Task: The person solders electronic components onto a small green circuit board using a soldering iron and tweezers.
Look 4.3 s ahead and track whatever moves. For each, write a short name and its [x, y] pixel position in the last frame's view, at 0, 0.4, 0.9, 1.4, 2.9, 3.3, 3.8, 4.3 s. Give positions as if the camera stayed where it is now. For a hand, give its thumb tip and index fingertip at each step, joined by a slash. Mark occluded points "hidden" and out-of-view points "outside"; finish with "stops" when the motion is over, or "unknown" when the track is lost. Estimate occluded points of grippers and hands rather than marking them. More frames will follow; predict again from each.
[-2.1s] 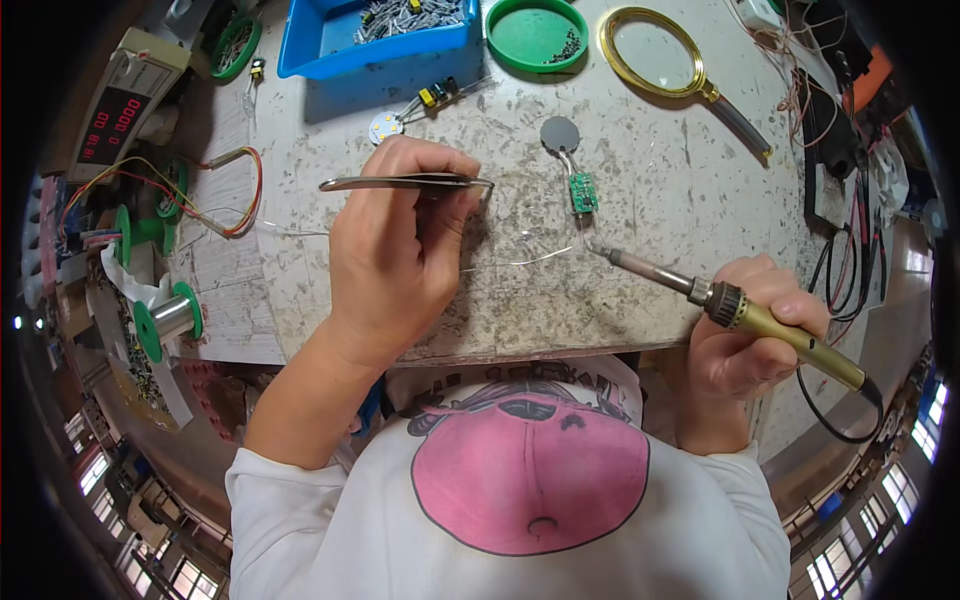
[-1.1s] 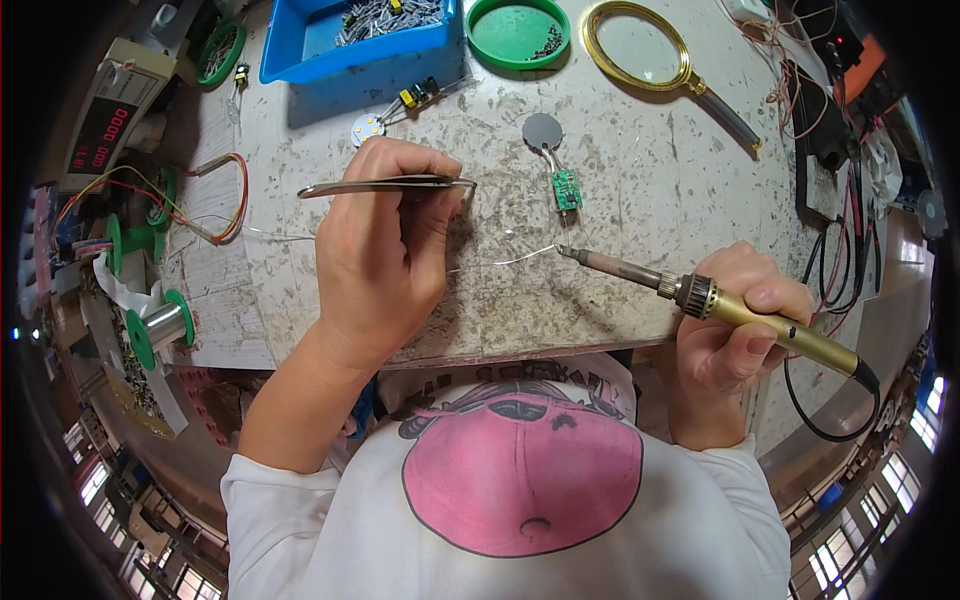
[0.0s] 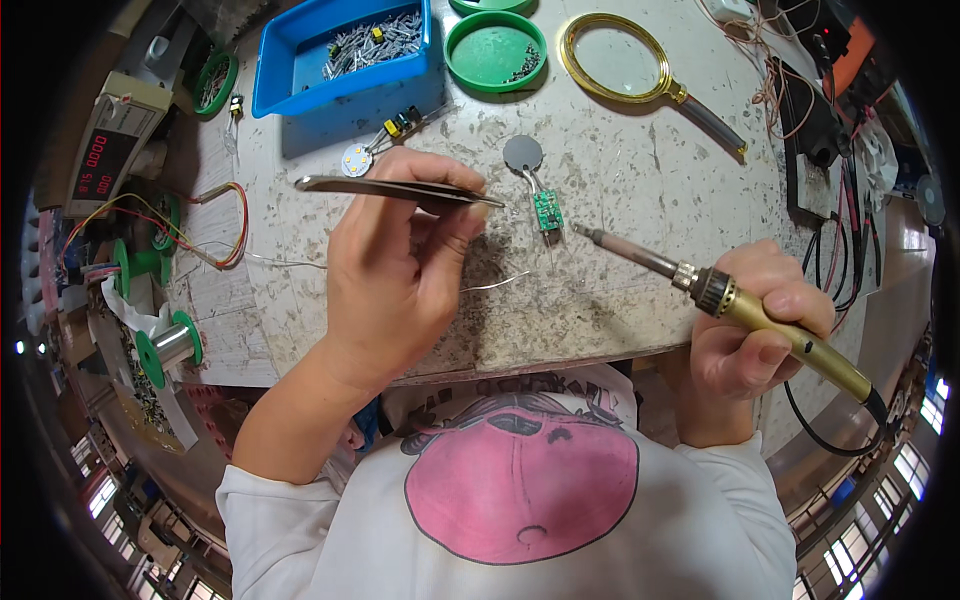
gold-handled soldering iron: [714, 291] [701, 260] [684, 251] [678, 249] [677, 251] [683, 249] [690, 242] [688, 243]
metal tweezers: [399, 190] [465, 177] [473, 182] [474, 183] [475, 193] [472, 201] [468, 203] [461, 197]
left hand: [476, 208]/[464, 183] [529, 207]/[527, 173] [530, 213]/[530, 176] [532, 211]/[532, 178] [536, 212]/[535, 183] [537, 212]/[535, 187] [535, 217]/[531, 184] [527, 213]/[520, 183]
right hand: [765, 362]/[775, 292] [740, 314]/[753, 261] [721, 308]/[734, 255] [705, 290]/[729, 252] [701, 293]/[729, 252] [721, 302]/[734, 251] [720, 286]/[747, 242] [723, 285]/[746, 240]

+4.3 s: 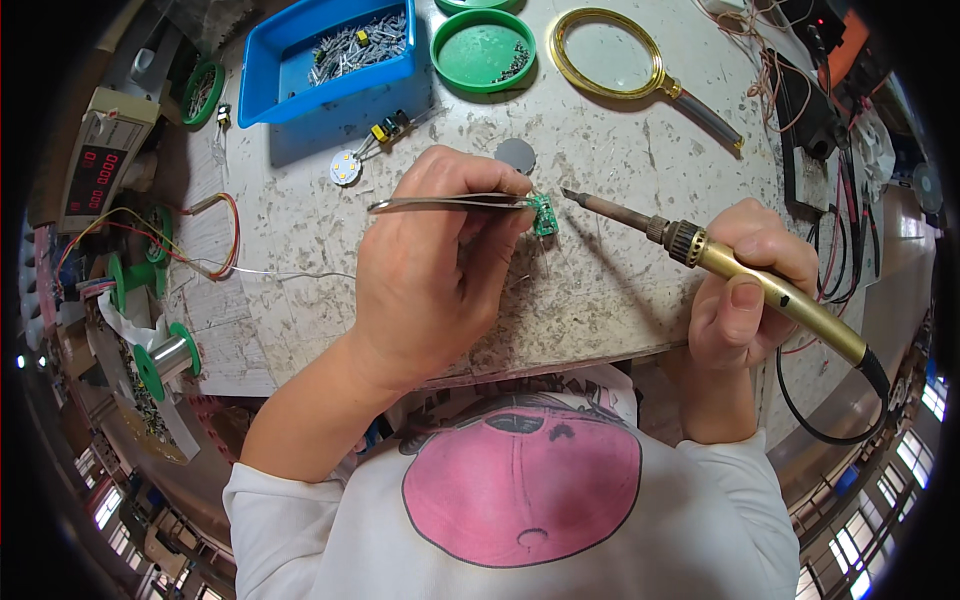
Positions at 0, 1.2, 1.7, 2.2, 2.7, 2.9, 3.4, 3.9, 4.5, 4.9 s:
gold-handled soldering iron: [686, 243] [673, 255] [670, 257] [670, 258] [670, 259] [672, 256] [684, 244] [686, 186] [581, 127] [586, 147]
metal tweezers: [451, 201] [453, 200] [454, 208] [458, 218] [461, 224] [463, 227] [464, 225] [418, 172] [445, 151] [445, 151]
left hand: [519, 216]/[512, 186] [526, 211]/[521, 190] [525, 215]/[522, 190] [524, 215]/[523, 194] [525, 217]/[525, 196] [525, 217]/[525, 196] [525, 217]/[525, 196] [405, 195]/[404, 157] [493, 289]/[481, 258] [512, 278]/[502, 252]
right hand: [721, 285]/[745, 238] [702, 300]/[730, 257] [694, 306]/[726, 261] [692, 307]/[727, 263] [693, 305]/[726, 266] [694, 303]/[727, 263] [715, 309]/[736, 245] [636, 281]/[685, 224] [541, 229]/[542, 166] [561, 231]/[556, 189]

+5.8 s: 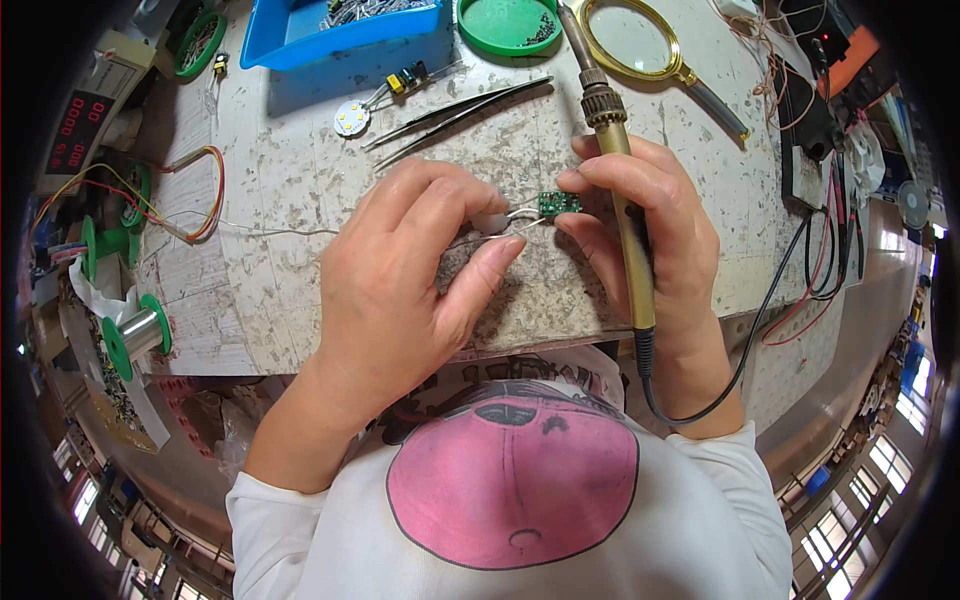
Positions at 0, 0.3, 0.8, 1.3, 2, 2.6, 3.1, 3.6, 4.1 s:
gold-handled soldering iron: [607, 120] [605, 120] [592, 123] [586, 120] [596, 121] [597, 122] [627, 123] [701, 277] [646, 244]
strand of solder wire: [327, 231] [327, 231] [327, 231] [327, 231] [320, 233] [343, 251] [335, 250] stops
left hand: [506, 240]/[487, 208] [512, 206]/[512, 180] [520, 199]/[506, 192] [518, 197]/[500, 192] [470, 259]/[456, 240] [506, 242]/[495, 238] [509, 238]/[498, 221] [512, 235]/[505, 219] [514, 237]/[506, 221]
right hand: [570, 212]/[577, 162] [572, 212]/[574, 166] [555, 215]/[575, 166] [551, 216]/[568, 166] [569, 210]/[574, 162] [558, 220]/[569, 165] [574, 222]/[601, 162] [749, 427]/[762, 284] [675, 341]/[708, 238]

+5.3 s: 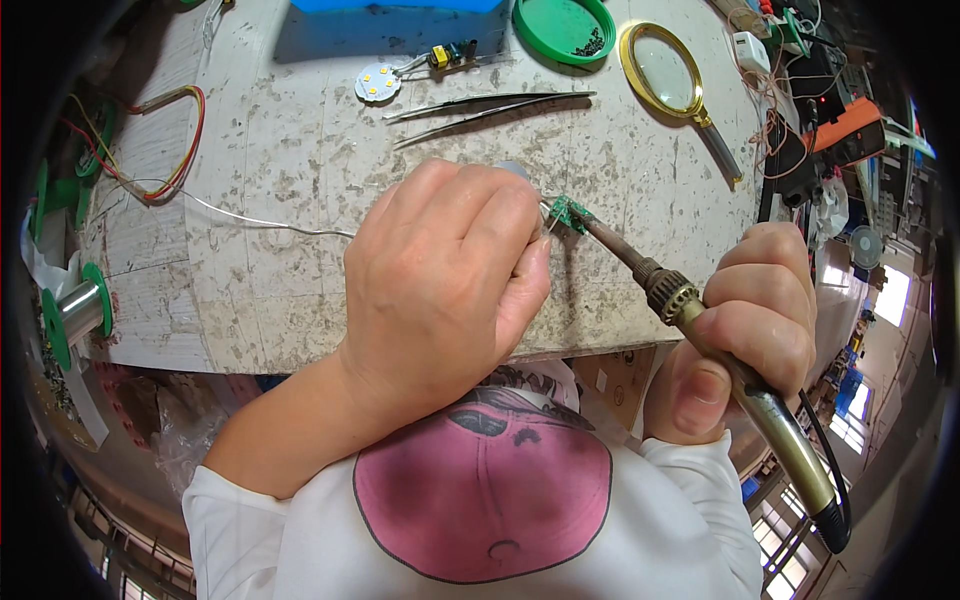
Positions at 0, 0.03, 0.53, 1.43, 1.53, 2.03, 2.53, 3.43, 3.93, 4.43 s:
gold-handled soldering iron: [674, 297] [674, 297] [691, 306] [651, 170] [641, 163] [771, 246] [788, 285] [796, 295] [762, 272] [739, 270]
metal tweezers: [490, 106] [490, 106] [490, 106] [490, 106] [490, 106] [490, 106] [490, 106] [490, 106] [490, 105] [415, 104]
strand of solder wire: [342, 232] [342, 232] [341, 233] [337, 225] [335, 223] [327, 227] [322, 229] [384, 271] stops
left hand: [523, 246]/[525, 221] [524, 246]/[526, 221] [519, 248]/[521, 223] [517, 242]/[523, 219] [519, 243]/[522, 223] [512, 243]/[504, 236] [490, 227]/[490, 223] [452, 133]/[454, 84] [464, 122]/[462, 103] [438, 154]/[428, 117]
right hand: [655, 428]/[705, 317] [654, 428]/[704, 316] [667, 444]/[724, 332] [570, 238]/[615, 198] [559, 238]/[603, 194] [732, 281]/[759, 255] [789, 278]/[792, 268] [811, 327]/[801, 298] [778, 340]/[773, 282] [757, 340]/[751, 282]

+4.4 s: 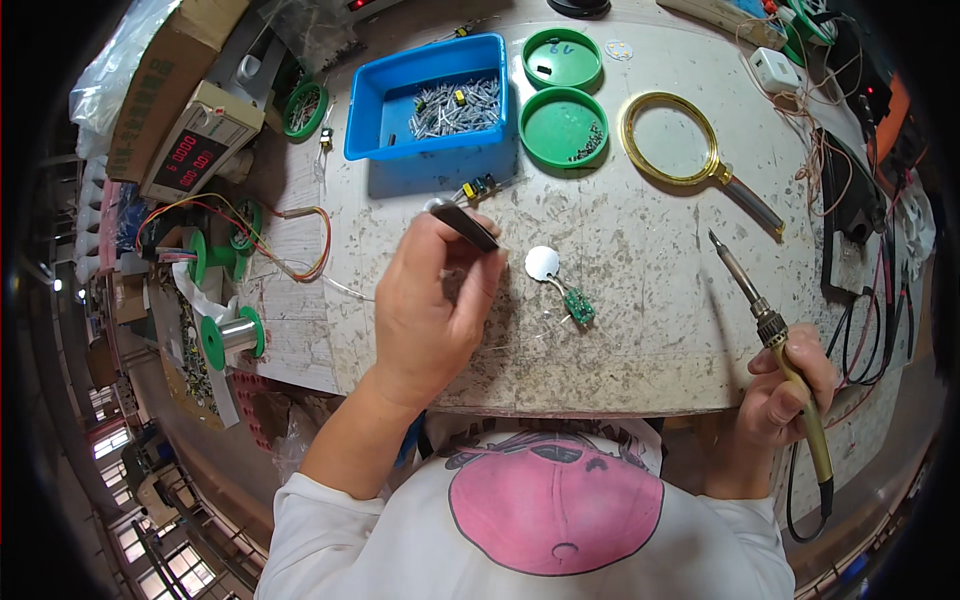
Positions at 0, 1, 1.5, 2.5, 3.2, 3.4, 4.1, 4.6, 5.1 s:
gold-handled soldering iron: [773, 331] [771, 335] [774, 342] [783, 322] [782, 313] [782, 313] [772, 316] stops
metal tweezers: [465, 225] [338, 100] [355, 94] [381, 274] [396, 280] [404, 290] [395, 276] [416, 269] [411, 270]
tiny black electronic component: hidden hidden hidden [457, 250] [470, 253] stops
left hand: [490, 257]/[476, 232] [387, 104]/[370, 88] [397, 102]/[379, 92] [438, 264]/[425, 247] [452, 268]/[438, 248] [455, 270]/[444, 252] [447, 263]/[440, 250] [456, 275]/[461, 258] [470, 280]/[466, 269]
right hand: [785, 407]/[791, 342] [791, 401]/[791, 348] [793, 415]/[797, 351] [804, 394]/[804, 325] [803, 384]/[806, 315] [802, 384]/[806, 314] [788, 383]/[795, 312] stops

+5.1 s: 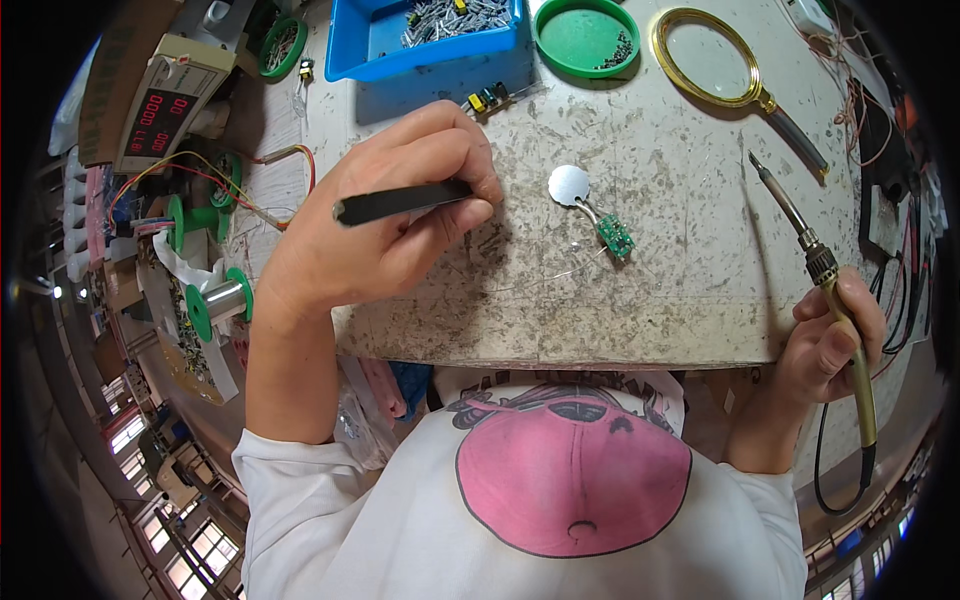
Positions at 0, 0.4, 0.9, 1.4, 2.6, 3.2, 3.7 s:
gold-handled soldering iron: [822, 267] [822, 269] [820, 267] [819, 265] [820, 263] [691, 221] [748, 260]
metal tweezers: [408, 199] [394, 219] [396, 227] [397, 219] [400, 218] [413, 251] [465, 255]
tiny black electronic component: [486, 182] [489, 184] [489, 181] [494, 176] [494, 177] [538, 207] [590, 231]
left hand: [481, 210]/[476, 195] [465, 205]/[461, 194] [462, 209]/[455, 195] [471, 208]/[441, 176] [473, 200]/[444, 180] [500, 239]/[463, 205] [562, 251]/[520, 203]
right hand: [840, 345]/[842, 271] [838, 351]/[840, 275] [838, 345]/[840, 271] [839, 343]/[841, 270] [841, 343]/[843, 268] [643, 305]/[652, 271] [694, 344]/[738, 297]

